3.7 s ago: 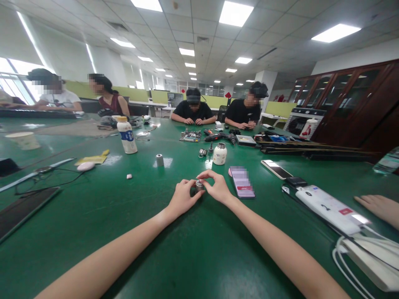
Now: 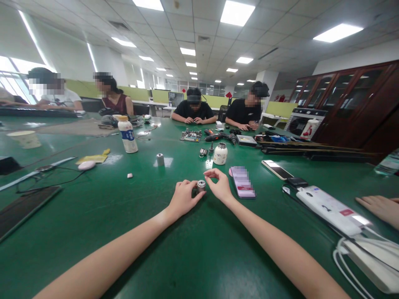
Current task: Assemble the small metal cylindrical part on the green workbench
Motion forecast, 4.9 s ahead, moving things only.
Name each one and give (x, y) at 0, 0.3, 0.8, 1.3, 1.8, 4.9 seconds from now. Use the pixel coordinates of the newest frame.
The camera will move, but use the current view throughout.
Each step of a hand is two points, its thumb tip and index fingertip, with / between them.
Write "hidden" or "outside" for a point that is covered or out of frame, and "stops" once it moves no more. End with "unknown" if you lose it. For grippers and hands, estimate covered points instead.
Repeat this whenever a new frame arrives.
right hand: (207, 178)/(203, 176) (201, 183)/(195, 183) (201, 182)/(197, 180) (202, 183)/(199, 179) (204, 175)/(206, 171) unknown

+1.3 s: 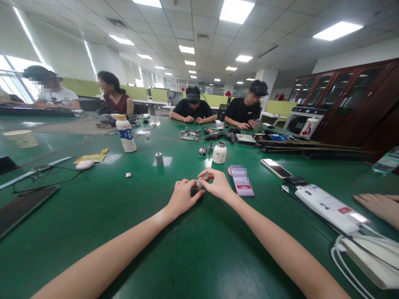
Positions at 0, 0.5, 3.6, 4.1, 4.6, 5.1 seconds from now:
right hand: (201, 182)/(198, 179) (203, 174)/(205, 170) unknown

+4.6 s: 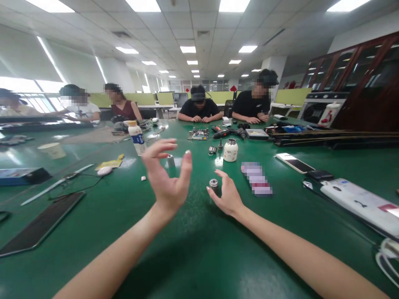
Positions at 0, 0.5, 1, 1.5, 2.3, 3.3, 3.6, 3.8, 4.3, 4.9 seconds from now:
small silver metal cylinder: (214, 187) (213, 185) (207, 187) (200, 186) (212, 187) stops
left hand: (188, 162)/(182, 150) (215, 185)/(216, 181) (215, 184)/(212, 181) (213, 185)/(208, 182) (213, 179)/(213, 180) (197, 180)/(195, 180) (196, 175)/(197, 173) (209, 182)/(212, 179) (211, 183)/(214, 181) (207, 182)/(211, 179)
right hand: (209, 189)/(213, 173) (210, 192)/(211, 182) (206, 192)/(211, 182) (204, 192)/(210, 185) (208, 191)/(213, 185) (205, 191)/(211, 188) stops

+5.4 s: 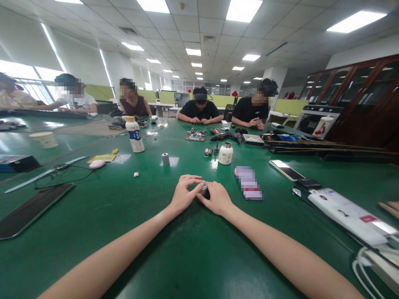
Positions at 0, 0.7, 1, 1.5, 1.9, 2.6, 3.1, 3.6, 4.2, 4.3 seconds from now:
left hand: (203, 185)/(205, 184) (192, 177)/(193, 176) (203, 183)/(205, 182) (201, 184)/(206, 179) (203, 185)/(205, 183) (186, 178)/(185, 179) (202, 184)/(205, 182) (203, 185)/(206, 183) (188, 175)/(189, 174) (184, 178)/(183, 177)

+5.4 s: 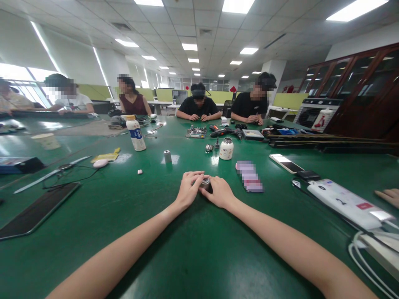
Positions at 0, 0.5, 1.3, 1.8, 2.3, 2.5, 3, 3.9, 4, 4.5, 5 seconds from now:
small silver metal cylinder: (206, 184) (206, 184) (206, 184) (208, 184) (209, 194) (210, 193) (214, 196) (214, 194) (213, 194) (213, 192) (212, 190)
left hand: (202, 176)/(208, 177) (205, 175)/(206, 175) (207, 178)/(209, 179) (207, 180)/(208, 179) (212, 187)/(212, 186) (212, 188)/(212, 186) (215, 189)/(215, 187) (214, 188)/(214, 186) (215, 189)/(215, 187) (205, 179)/(205, 178) (205, 186)/(205, 187)
right hand: (199, 189)/(205, 182) (199, 189)/(206, 184) (200, 189)/(206, 184) (201, 189)/(205, 182) (203, 196)/(211, 191) (206, 197)/(212, 194) (210, 198)/(214, 194) stops

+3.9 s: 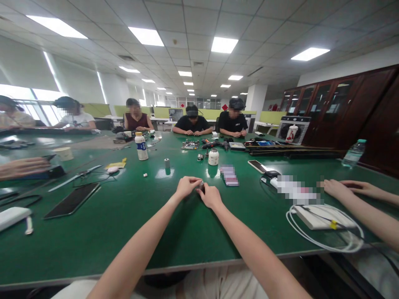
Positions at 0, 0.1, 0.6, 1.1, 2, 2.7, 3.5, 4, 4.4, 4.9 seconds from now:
left hand: (201, 181)/(201, 181) (201, 181)/(202, 182) (194, 176)/(195, 176) (195, 182)/(195, 183) (200, 179)/(200, 179) (200, 180)/(201, 180) stops

